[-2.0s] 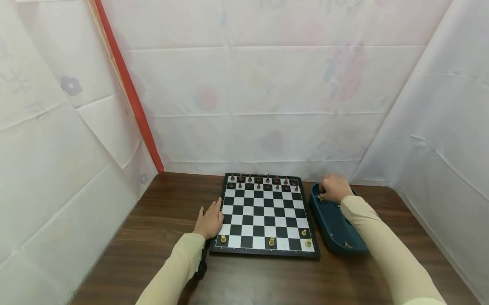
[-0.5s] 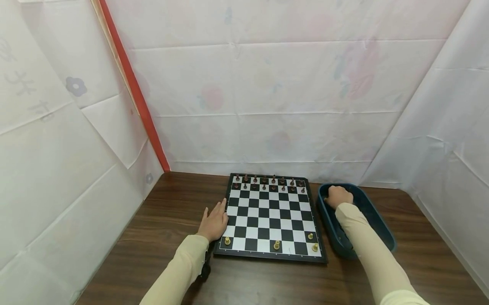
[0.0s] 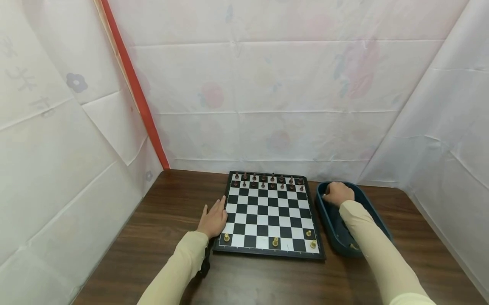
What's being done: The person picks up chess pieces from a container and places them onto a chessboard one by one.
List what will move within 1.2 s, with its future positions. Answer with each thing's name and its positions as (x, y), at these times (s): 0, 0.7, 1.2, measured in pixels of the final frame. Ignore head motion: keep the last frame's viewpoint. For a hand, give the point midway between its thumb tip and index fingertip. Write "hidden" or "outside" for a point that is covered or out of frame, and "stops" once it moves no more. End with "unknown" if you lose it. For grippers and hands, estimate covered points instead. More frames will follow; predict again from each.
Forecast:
gold chess knight: (325, 196) (327, 199) (315, 218)
right hand: (320, 198) (322, 199) (310, 218)

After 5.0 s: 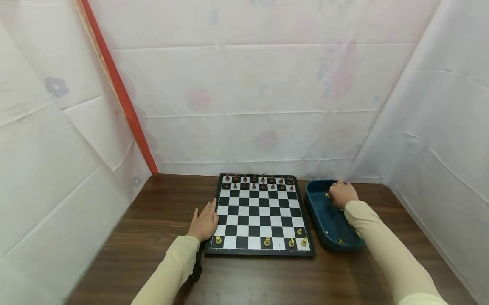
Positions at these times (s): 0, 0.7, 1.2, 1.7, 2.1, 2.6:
gold chess pawn: hidden hidden (328, 195) (326, 201) (321, 204) (304, 218)
right hand: (327, 202) (324, 199) (327, 201) (323, 203) (317, 206) (299, 219)

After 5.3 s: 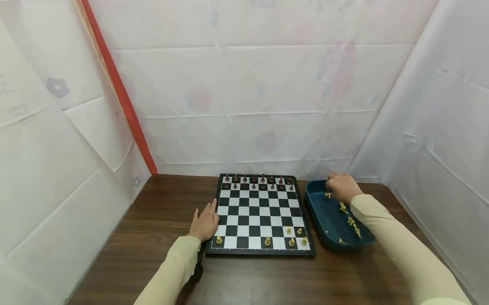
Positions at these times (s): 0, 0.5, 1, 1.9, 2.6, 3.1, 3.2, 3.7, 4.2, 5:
gold chess pawn: (329, 196) (329, 196) hidden hidden (325, 194) (324, 193) (324, 193) (325, 194) (324, 194) (308, 204)
right hand: (324, 194) (324, 194) (324, 196) (323, 195) (322, 196) (324, 196) (324, 196) (326, 196) (323, 197) (306, 204)

